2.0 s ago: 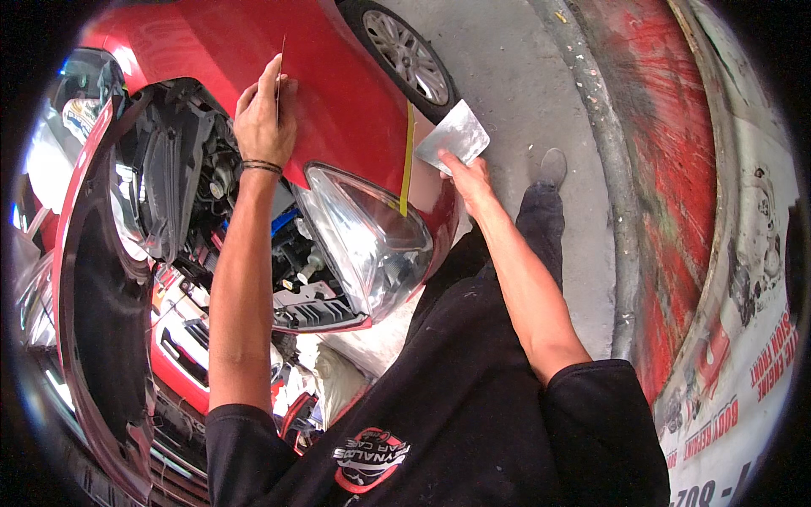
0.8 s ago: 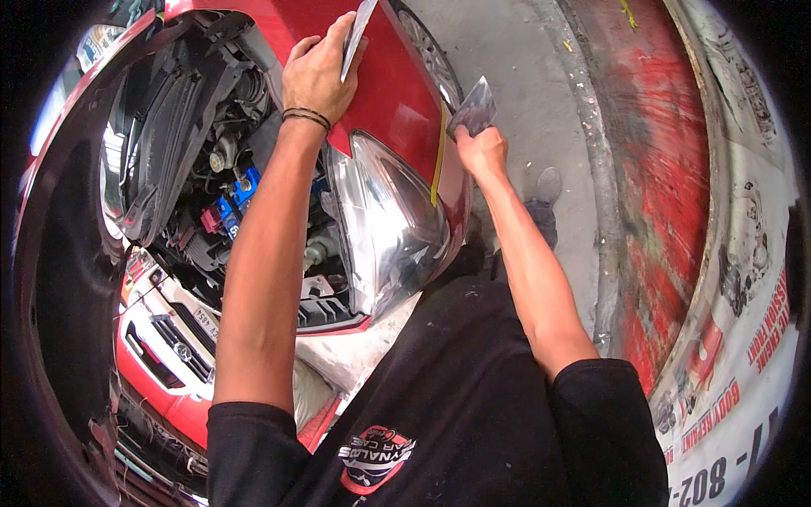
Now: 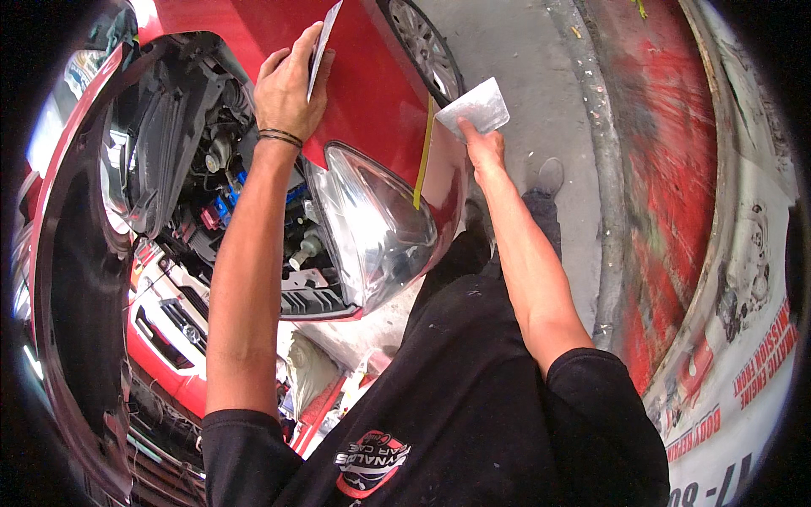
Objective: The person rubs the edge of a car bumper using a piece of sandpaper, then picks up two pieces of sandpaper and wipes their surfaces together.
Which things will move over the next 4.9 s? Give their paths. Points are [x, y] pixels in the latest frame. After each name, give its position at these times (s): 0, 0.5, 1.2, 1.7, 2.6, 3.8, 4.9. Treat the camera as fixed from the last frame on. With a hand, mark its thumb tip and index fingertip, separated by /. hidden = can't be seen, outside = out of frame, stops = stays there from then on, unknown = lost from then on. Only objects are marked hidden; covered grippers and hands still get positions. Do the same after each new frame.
grey rectangular sandpaper piece: [323, 46] [322, 52] [321, 55] [320, 55] [322, 53] [321, 48] [530, 307]
grey rectangular sandpaper piece: [473, 110] [471, 113] [470, 111] [472, 121] [472, 117] [494, 152] [563, 311]
left hand: [329, 53]/[323, 23] [324, 57]/[322, 23] [326, 58]/[319, 27] [327, 58]/[319, 26] [328, 57]/[320, 26] [327, 55]/[320, 25] [529, 326]/[537, 308]
right hand: [459, 120]/[467, 132] [459, 123]/[462, 127] [458, 118]/[461, 124] [460, 129]/[461, 132] [458, 127]/[460, 134] [485, 162]/[481, 163] [561, 323]/[558, 304]

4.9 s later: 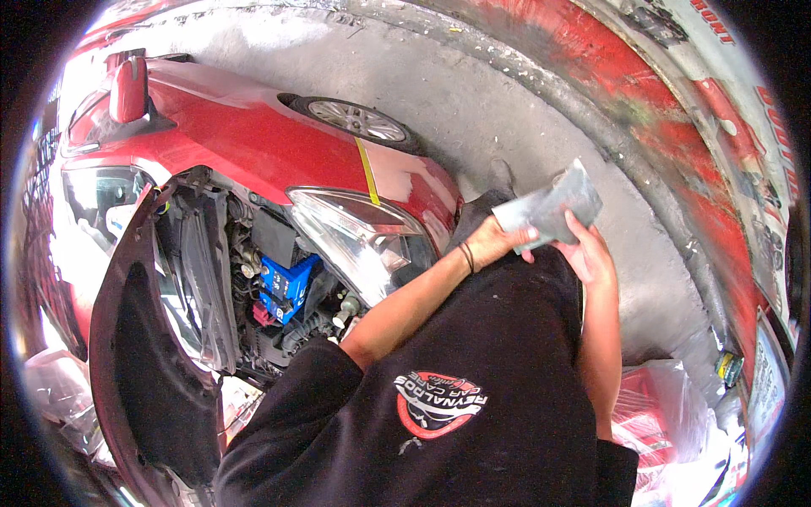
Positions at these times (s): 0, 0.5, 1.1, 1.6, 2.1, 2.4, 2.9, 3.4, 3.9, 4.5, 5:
grey rectangular sandpaper piece: [526, 218] [563, 235] [592, 249] [583, 251] [581, 250] [587, 249] [580, 237] [573, 237] [581, 248] [577, 246] [527, 215]
grey rectangular sandpaper piece: [566, 203] [603, 271] [614, 258] [609, 261] [606, 262] [613, 262] [609, 246] [601, 250] [607, 262] [606, 257] [564, 213]
left hand: [535, 233]/[539, 218] [378, 146]/[355, 129] [456, 207]/[453, 194] [476, 232]/[473, 223] [415, 185]/[402, 171] [515, 220]/[510, 208] [491, 217]/[482, 220] [390, 169]/[362, 148] [488, 209]/[477, 197] [502, 212]/[494, 210] [527, 228]/[533, 231]
right hand: [571, 212]/[560, 202] [606, 273]/[599, 269] [616, 262]/[610, 257] [613, 265]/[607, 261] [609, 265]/[604, 259] [614, 265]/[609, 258] [612, 251]/[606, 244] [603, 253]/[598, 246] [605, 266]/[604, 260] [607, 259]/[603, 251] [566, 222]/[560, 210]

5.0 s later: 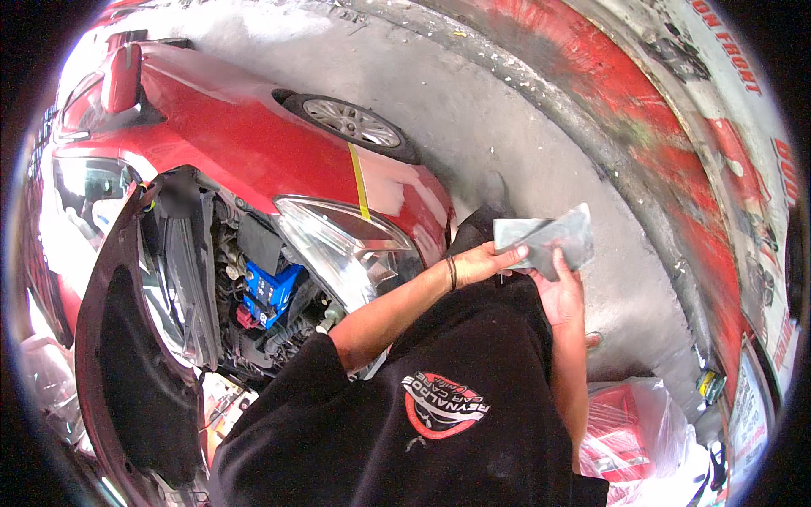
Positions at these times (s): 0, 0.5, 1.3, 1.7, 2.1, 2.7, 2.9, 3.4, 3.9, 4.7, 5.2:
grey rectangular sandpaper piece: [522, 238] [258, 164] [261, 157] [264, 161] [248, 162] [523, 297] [587, 402] [609, 440] [664, 415] [711, 403] [675, 403]
grey rectangular sandpaper piece: [560, 241] [472, 201] [427, 201] [396, 193] [451, 208] [590, 388] [604, 408] [621, 445] [678, 403] [721, 387] [726, 363]
left hand: [522, 254]/[526, 254] [271, 171]/[285, 165] [272, 161]/[275, 158] [274, 163]/[276, 159] [259, 162]/[249, 149] [517, 309]/[519, 295] [579, 412]/[585, 401] [600, 444]/[613, 430] [665, 423]/[671, 394] [709, 410]/[715, 392] [678, 403]/[672, 385]
right hand: [562, 250]/[556, 236] [478, 204]/[491, 191] [427, 200]/[439, 190] [402, 189]/[411, 170] [465, 209]/[472, 191] [587, 394]/[600, 375] [606, 415]/[617, 397] [617, 445]/[624, 439] [678, 409]/[681, 393] [719, 392]/[724, 378] [737, 369]/[733, 352]

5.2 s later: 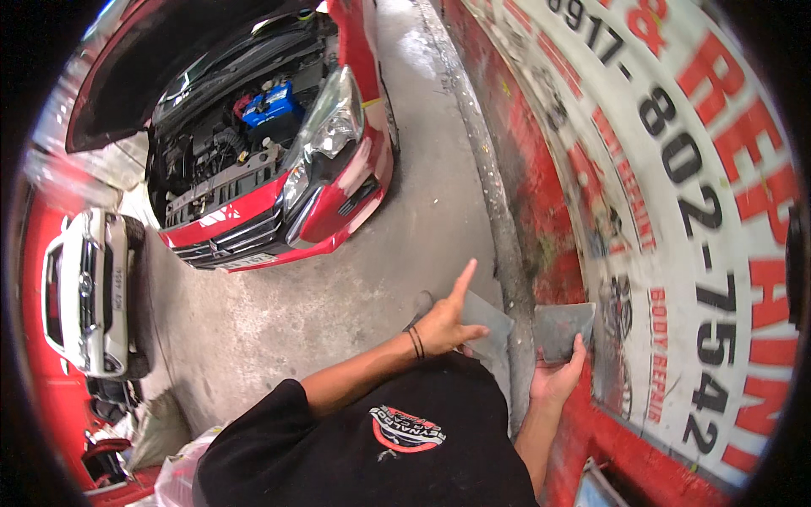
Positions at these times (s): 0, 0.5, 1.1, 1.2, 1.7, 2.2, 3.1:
grey rectangular sandpaper piece: [483, 324] [416, 218] [463, 131] [469, 119] [512, 143] [471, 144] [478, 98]
grey rectangular sandpaper piece: [563, 330] [453, 208] [480, 130] [486, 122] [517, 142] [475, 144] [481, 97]
left hand: [487, 333]/[480, 270] [414, 211]/[432, 213] [467, 128]/[456, 110] [471, 113]/[459, 95] [407, 156]/[404, 150] [377, 109]/[377, 100] [411, 134]/[402, 140]
right hand: [580, 337]/[572, 323] [457, 236]/[453, 229] [490, 127]/[470, 130] [495, 119]/[475, 123] [531, 137]/[523, 146] [487, 137]/[484, 151] [490, 90]/[491, 101]

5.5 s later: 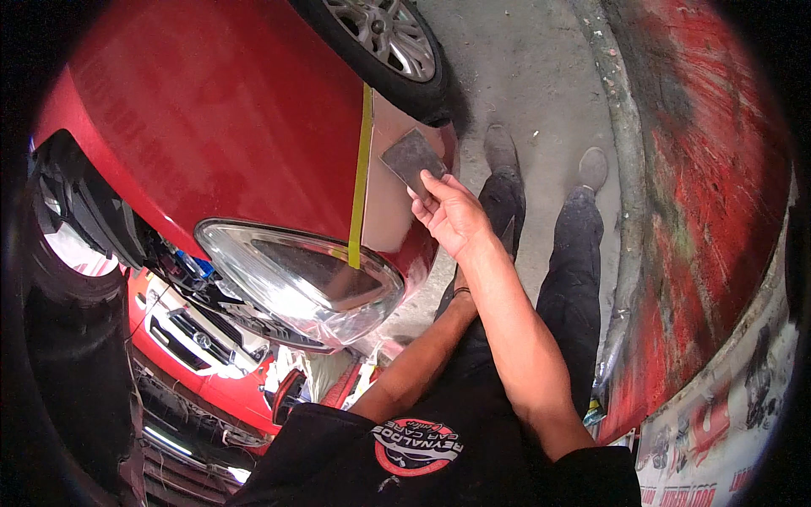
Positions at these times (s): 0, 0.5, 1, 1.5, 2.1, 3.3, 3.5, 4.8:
grey rectangular sandpaper piece: [507, 237] [505, 234] [507, 232] hidden hidden [493, 252] [498, 243] [440, 372]
grey rectangular sandpaper piece: [414, 162] [412, 154] [408, 138] [433, 111] [434, 81] [457, 148] [463, 122] [608, 295]
left hand: [509, 259]/[492, 237] [510, 254]/[487, 238] [502, 257]/[487, 245] [508, 265]/[499, 243] [506, 261]/[494, 241] [501, 259]/[485, 247] [503, 257]/[485, 246] [449, 384]/[447, 361]
right hand: [427, 173]/[429, 173] [422, 166]/[425, 165] [417, 151]/[420, 150] [443, 121]/[442, 123] [445, 93]/[449, 96] [465, 151]/[471, 150] [476, 136]/[477, 129] [614, 299]/[604, 277]

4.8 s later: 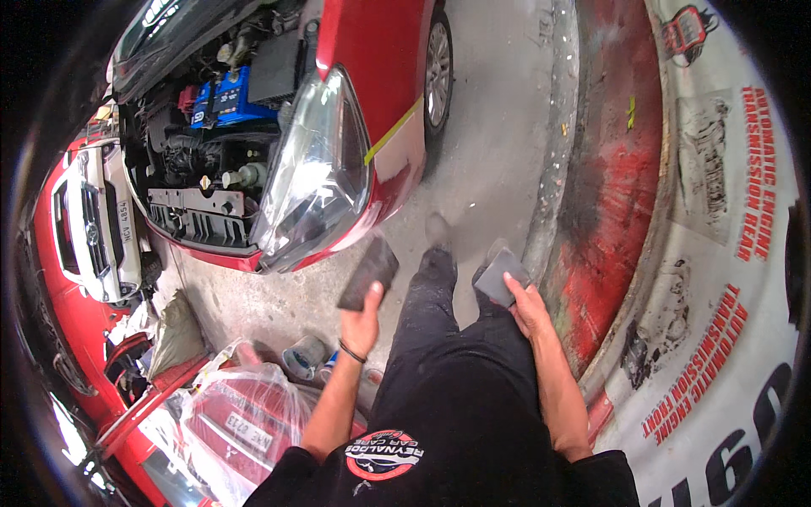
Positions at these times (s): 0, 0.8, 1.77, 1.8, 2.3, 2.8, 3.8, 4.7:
grey rectangular sandpaper piece: [369, 274] [256, 316] [307, 354] [305, 357] [299, 398] [312, 438] [330, 435] [330, 445]
grey rectangular sandpaper piece: [502, 278] [291, 261] [316, 292] [311, 293] [290, 389] [289, 421] [324, 396] [311, 429]
left hand: [374, 284]/[376, 270] [295, 340]/[238, 282] [307, 355]/[286, 327] [304, 357]/[283, 332] [300, 399]/[284, 380] [311, 441]/[293, 419] [349, 465]/[337, 419] [344, 457]/[331, 433]
right hand: [507, 274]/[500, 270] [276, 272]/[277, 229] [307, 302]/[301, 278] [304, 304]/[298, 279] [283, 399]/[277, 371] [293, 430]/[283, 411] [317, 401]/[311, 382] [312, 437]/[305, 419]

